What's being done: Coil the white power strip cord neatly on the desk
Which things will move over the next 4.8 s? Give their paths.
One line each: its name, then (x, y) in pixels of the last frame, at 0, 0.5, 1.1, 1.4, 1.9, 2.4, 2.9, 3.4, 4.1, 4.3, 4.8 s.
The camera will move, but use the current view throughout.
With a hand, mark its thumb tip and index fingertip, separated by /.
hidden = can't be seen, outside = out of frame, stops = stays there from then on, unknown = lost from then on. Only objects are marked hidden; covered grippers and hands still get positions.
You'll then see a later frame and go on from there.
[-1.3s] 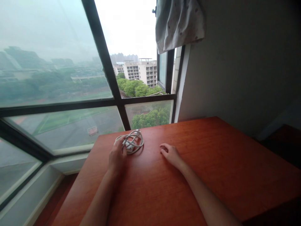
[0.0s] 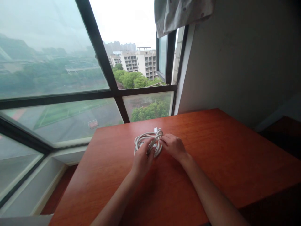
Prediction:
white power strip with cord: (151, 143) (153, 143) (151, 145) (149, 141) (148, 143) (148, 143) (148, 144) (149, 145) (153, 152) (150, 152) (148, 153)
left hand: (153, 149)/(154, 139) (152, 146)/(153, 137) (149, 144)/(148, 135) (156, 151)/(154, 154) (155, 152)/(156, 149) (157, 151)/(155, 151) (155, 154)/(155, 154) (155, 158)/(154, 160) (147, 151)/(150, 151) (133, 137)/(138, 136) (135, 136)/(140, 135)
right hand: (160, 140)/(161, 142) (159, 144)/(160, 145) (160, 143)/(162, 142) (159, 147)/(160, 128) (163, 140)/(161, 133) (161, 143)/(160, 134) (163, 141)/(158, 133) (163, 141)/(159, 137) (164, 140)/(162, 135) (162, 141)/(159, 136) (163, 140)/(158, 139)

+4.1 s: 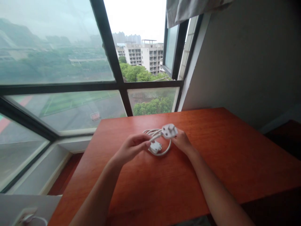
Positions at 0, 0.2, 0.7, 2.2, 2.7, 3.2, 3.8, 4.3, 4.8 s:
white power strip with cord: (156, 146) (153, 145) (152, 146) (159, 141) (160, 142) (161, 143) (161, 144) (160, 143) (163, 144)
left hand: (152, 143)/(154, 144) (139, 129)/(143, 129) (140, 129)/(144, 128) (148, 139)/(146, 134) (148, 140)/(150, 132) (150, 142)/(153, 140) (152, 144)/(153, 145) (152, 144)/(154, 145) (153, 144)/(157, 144)
right hand: (167, 135)/(165, 130) (165, 136)/(163, 130) (166, 135)/(161, 134) (172, 133)/(170, 128) (167, 133)/(165, 131) (171, 128)/(168, 130) (182, 123)/(180, 125) (182, 126)/(179, 126) (183, 123)/(179, 126)

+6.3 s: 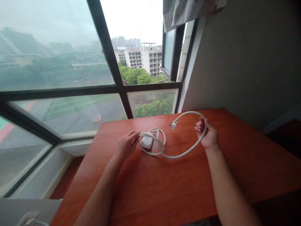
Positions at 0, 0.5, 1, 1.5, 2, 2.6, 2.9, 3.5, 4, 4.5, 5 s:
white power strip with cord: (149, 141) (148, 141) (148, 141) (148, 141) (148, 140) (162, 133) (171, 139) (172, 142) (174, 141) stops
left hand: (139, 138)/(141, 135) (138, 138)/(141, 136) (138, 138)/(141, 138) (141, 140)/(143, 139) (141, 140)/(145, 139) (139, 142)/(143, 141) (140, 141)/(143, 138) (141, 139)/(143, 139) (141, 138)/(143, 140) (142, 142)/(147, 130) (160, 150)/(163, 148)
right hand: (205, 120)/(200, 120) (201, 122)/(198, 122) (200, 132)/(198, 133) (156, 133)/(151, 132) (148, 139)/(145, 137) (163, 128)/(166, 123) (174, 133)/(177, 126) (172, 139)/(178, 134) (157, 156)/(161, 151) (158, 154)/(158, 158) (166, 147)/(164, 151)

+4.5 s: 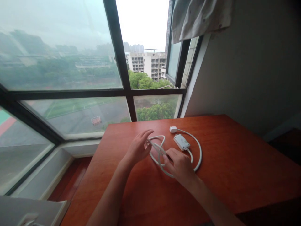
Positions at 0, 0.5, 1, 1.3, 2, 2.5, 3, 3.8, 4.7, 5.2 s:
white power strip with cord: (180, 144) (181, 142) (170, 156) (168, 156) (169, 155) (166, 142) (155, 146) (162, 143) (165, 150) (181, 160)
left hand: (149, 144)/(154, 133) (167, 152)/(170, 151) (140, 137)/(145, 136) (135, 137)/(143, 134) (167, 167)/(168, 167) (148, 145)/(149, 142) (129, 129)/(131, 131) (156, 143)/(159, 145) (164, 151)/(166, 143) (150, 143)/(152, 135)
right hand: (165, 156)/(165, 160) (173, 149)/(171, 153) (188, 143)/(185, 146) (183, 144)/(182, 150) (184, 143)/(180, 144) (186, 141)/(183, 146) (183, 152)/(177, 149) (180, 148)/(176, 145) (165, 149)/(162, 151) (187, 162)/(186, 167)

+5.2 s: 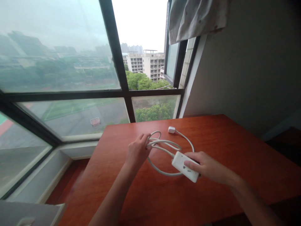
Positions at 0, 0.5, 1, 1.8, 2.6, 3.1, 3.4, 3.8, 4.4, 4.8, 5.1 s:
white power strip with cord: (179, 161) (183, 160) (176, 136) (152, 136) (142, 150) (144, 150) (146, 150) (145, 149) (146, 149) (145, 147) (146, 142)
left hand: (148, 144)/(150, 136) (142, 140)/(144, 134) (138, 135)/(138, 133) (132, 133)/(138, 129) (109, 136)/(113, 136) (113, 141)/(113, 140) (115, 139)/(113, 137) (120, 138)/(115, 135) (123, 141)/(124, 138) (126, 135)/(126, 128) (132, 135)/(132, 126)
right hand: (184, 163)/(184, 168) (270, 150)/(247, 149) (229, 128)/(217, 123) (150, 116)/(151, 112) (184, 140)/(185, 136) (195, 138)/(191, 135) (200, 136)/(199, 134) (189, 134)/(186, 131) (163, 136)/(159, 134) (167, 137)/(164, 134) (163, 138)/(161, 137)

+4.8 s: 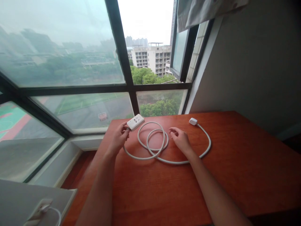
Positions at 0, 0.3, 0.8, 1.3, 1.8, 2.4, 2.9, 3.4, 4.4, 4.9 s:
white power strip with cord: (150, 142) (150, 137) (159, 141) (167, 136) (165, 138) (164, 138) (161, 139) (157, 143) (170, 135) (167, 135)
left hand: (131, 130)/(131, 123) (136, 129)/(137, 120) (149, 137)/(151, 129) (146, 133)/(145, 130) (143, 132)/(144, 130) (141, 128)/(141, 126) (149, 129)/(151, 131) (148, 129)/(149, 130) (145, 131)/(145, 132) (144, 128)/(146, 132)
right hand: (172, 132)/(169, 129) (167, 134)/(166, 132) (161, 139)/(158, 135) (170, 131)/(169, 134) (167, 133)/(167, 135) (164, 133)/(161, 134) (160, 136)/(158, 133) (155, 141)/(155, 134) (174, 126)/(169, 130) (170, 128)/(166, 132)

